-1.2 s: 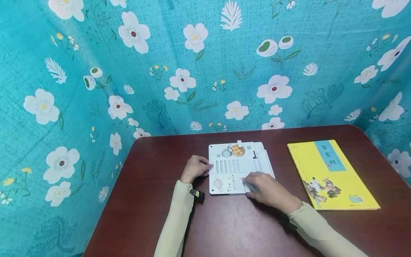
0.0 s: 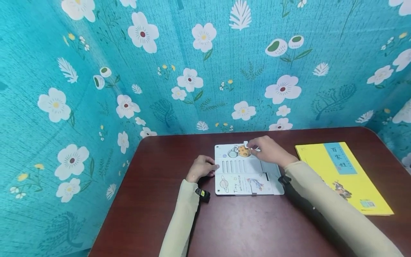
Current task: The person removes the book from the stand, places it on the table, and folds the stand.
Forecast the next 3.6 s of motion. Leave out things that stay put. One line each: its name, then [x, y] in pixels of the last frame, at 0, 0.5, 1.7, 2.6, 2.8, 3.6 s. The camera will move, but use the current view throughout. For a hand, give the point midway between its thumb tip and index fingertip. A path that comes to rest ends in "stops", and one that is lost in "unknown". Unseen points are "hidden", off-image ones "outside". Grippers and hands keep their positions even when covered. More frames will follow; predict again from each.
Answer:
right hand: [252, 150] [252, 141] [254, 145] [267, 152] [270, 155] [273, 165]

